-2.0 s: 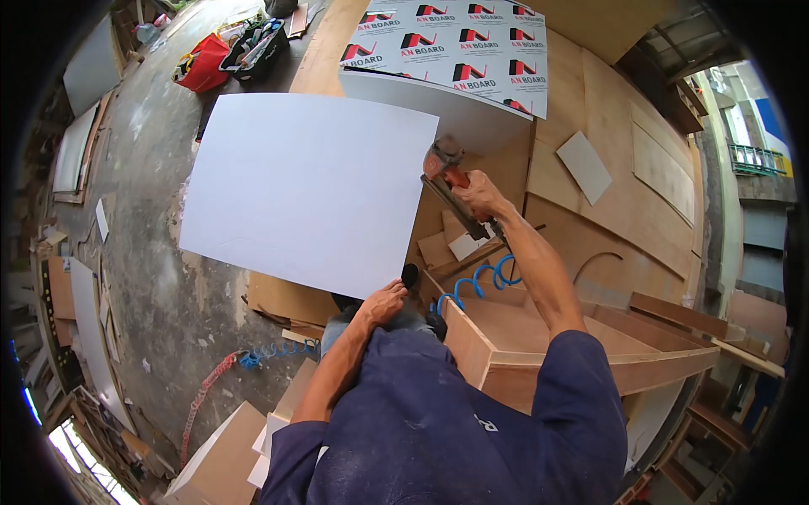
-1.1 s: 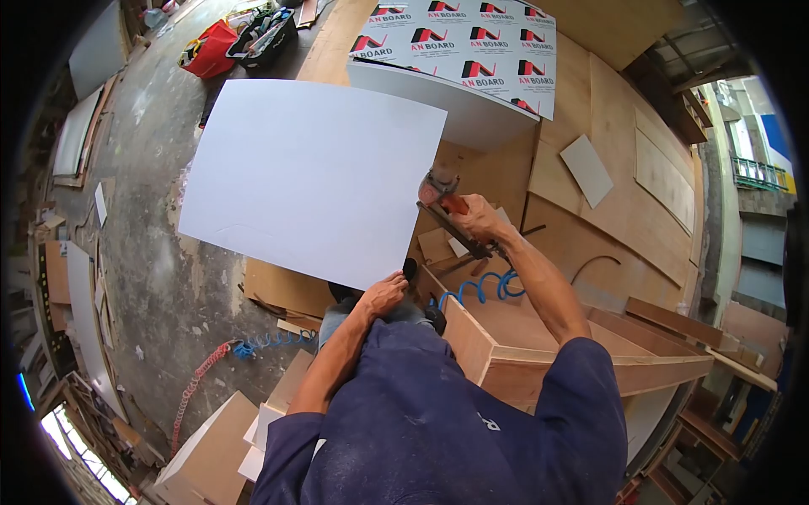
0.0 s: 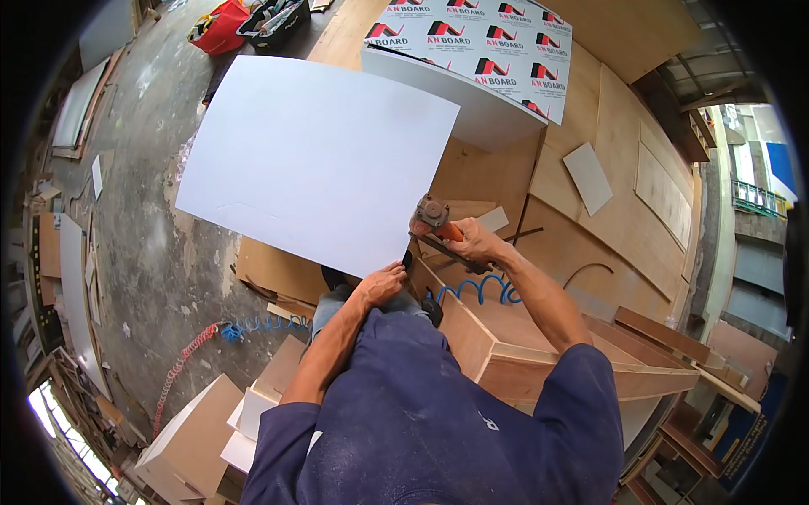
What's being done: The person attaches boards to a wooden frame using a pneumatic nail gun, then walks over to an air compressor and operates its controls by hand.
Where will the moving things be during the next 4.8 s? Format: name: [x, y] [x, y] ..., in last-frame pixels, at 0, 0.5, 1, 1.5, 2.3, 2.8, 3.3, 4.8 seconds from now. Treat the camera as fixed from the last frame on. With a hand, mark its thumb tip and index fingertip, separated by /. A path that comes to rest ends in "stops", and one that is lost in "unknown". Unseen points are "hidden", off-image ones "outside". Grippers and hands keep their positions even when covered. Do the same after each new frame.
orange pneumatic nail gun: [442, 231] [441, 235] [439, 241] [430, 255] [427, 174] [428, 194] [365, 360] [389, 324]
left hand: [394, 291]/[393, 286] [394, 291]/[394, 285] [373, 282]/[383, 265] [358, 278]/[369, 256] [354, 275]/[368, 258] [313, 262]/[335, 254] [321, 256]/[347, 258] [316, 257]/[343, 249]
right hand: [452, 242]/[445, 238] [451, 249]/[447, 245] [447, 254]/[443, 250] [440, 270]/[443, 266] [421, 200]/[431, 201] [413, 192]/[417, 189] [351, 358]/[347, 361] [376, 330]/[373, 341]

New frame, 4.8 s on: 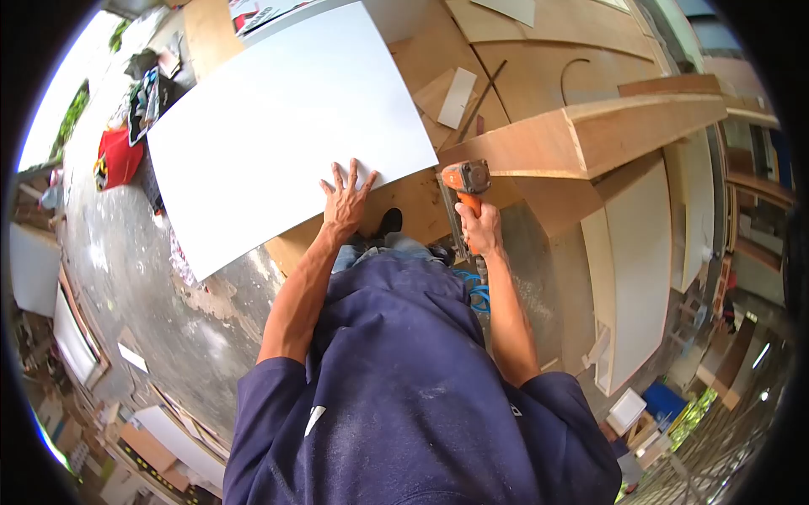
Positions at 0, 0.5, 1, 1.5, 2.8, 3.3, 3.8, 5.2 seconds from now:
orange pneumatic nail gun: [466, 194] [472, 181] [470, 180] [467, 181] [426, 191] [425, 191] [421, 191] [378, 213]
right hand: [460, 208]/[465, 222] [463, 195]/[468, 202] [461, 193]/[465, 199] [458, 193]/[461, 202] [420, 207]/[426, 213] [419, 206]/[426, 213] [415, 208]/[418, 205] [371, 228]/[376, 230]

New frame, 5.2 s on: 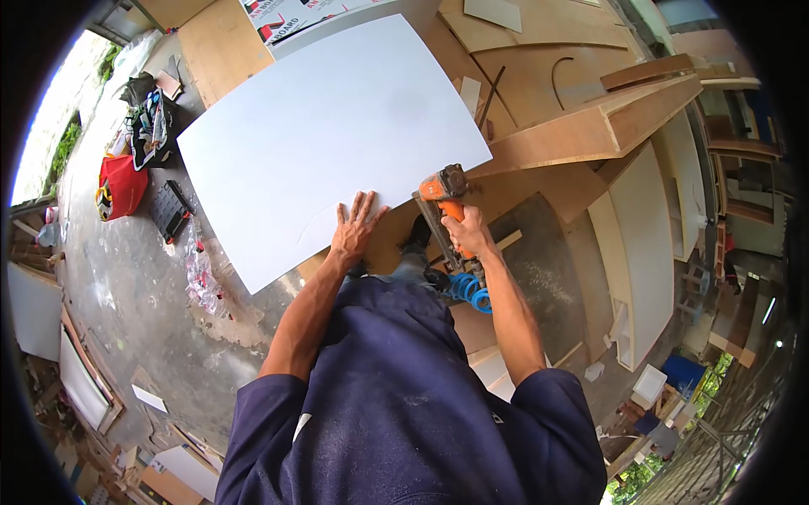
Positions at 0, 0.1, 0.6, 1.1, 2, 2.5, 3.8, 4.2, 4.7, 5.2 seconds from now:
orange pneumatic nail gun: [447, 205] [447, 204] [441, 208] [410, 223] [399, 227] [383, 235] [356, 248] [383, 238] [345, 250] [324, 267]
left hand: [364, 230]/[385, 207] [365, 229]/[385, 206] [366, 232]/[386, 205] [333, 246]/[355, 223] [333, 248]/[353, 224] [324, 255]/[340, 232] [303, 268]/[318, 244] [305, 272]/[315, 245] [281, 291]/[285, 264] [270, 299]/[277, 271]
right hand: [443, 219]/[446, 221] [443, 220]/[446, 222] [437, 224]/[439, 225] [408, 240]/[407, 228] [396, 243]/[395, 234] [383, 253]/[382, 243] [358, 264]/[361, 256] [383, 257]/[384, 245] [350, 267]/[348, 257] [324, 283]/[323, 273]

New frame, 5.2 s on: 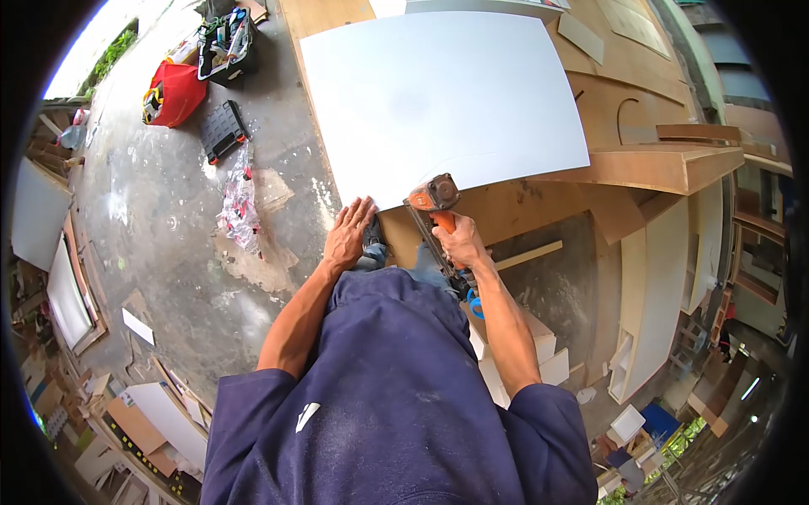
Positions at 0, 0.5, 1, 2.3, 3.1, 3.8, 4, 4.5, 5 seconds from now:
orange pneumatic nail gun: [437, 212] [436, 216] [429, 218] [383, 223] [388, 219] [500, 317] [494, 346] [501, 370] [499, 362]
left hand: [356, 233]/[373, 206] [353, 233]/[375, 206] [344, 235]/[366, 209] [353, 213]/[350, 216] [350, 214]/[347, 216] [341, 192]/[336, 195] [373, 197]/[365, 199] [485, 265]/[477, 261] [485, 263]/[477, 258]
right hand: [434, 227]/[432, 218] [432, 231]/[430, 220] [425, 236]/[424, 228] [385, 240]/[386, 229] [391, 237]/[392, 227] [482, 321]/[486, 325] [480, 348]/[482, 353] [499, 363]/[500, 363] [493, 356]/[496, 357]

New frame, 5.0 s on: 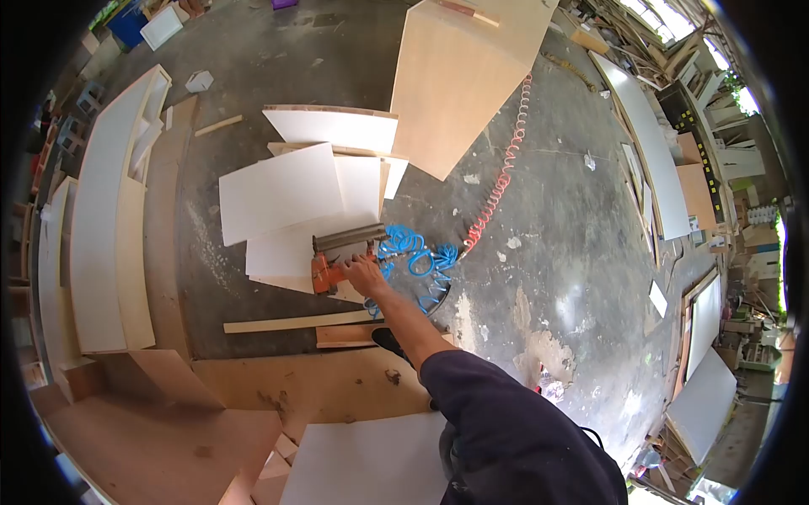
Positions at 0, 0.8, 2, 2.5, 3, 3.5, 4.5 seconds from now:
left hand: [360, 409]/[368, 412] [429, 462]/[435, 466] [556, 296]/[554, 308] [558, 182]/[550, 189] [591, 84]/[585, 83] [575, 78]/[575, 82] outside
right hand: [350, 275]/[344, 268] [441, 365]/[441, 357] [776, 267]/[779, 263] [746, 138]/[749, 136] [702, 70]/[701, 64] [617, 39]/[615, 39] [582, 7]/[581, 9]

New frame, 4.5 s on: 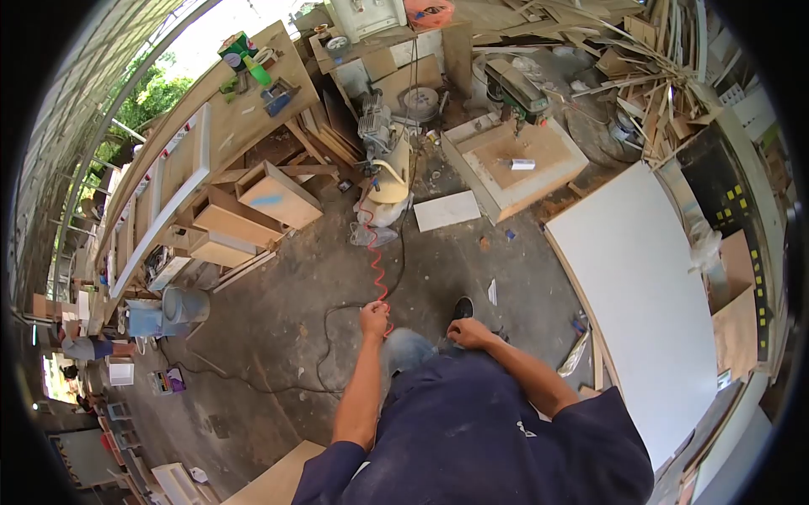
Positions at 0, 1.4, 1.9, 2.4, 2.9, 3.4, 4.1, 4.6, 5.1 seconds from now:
left hand: [388, 304]/[388, 301] [370, 152]/[366, 151] [370, 153]/[366, 154] [370, 153]/[364, 154] [369, 152]/[365, 154] [370, 150]/[367, 155] [368, 153]/[364, 157] [359, 126]/[348, 124] [371, 114]/[357, 108]
right hand: [449, 333]/[450, 331] [404, 203]/[407, 208] [406, 203]/[409, 210] [407, 209]/[409, 215] [405, 208]/[408, 215] stops

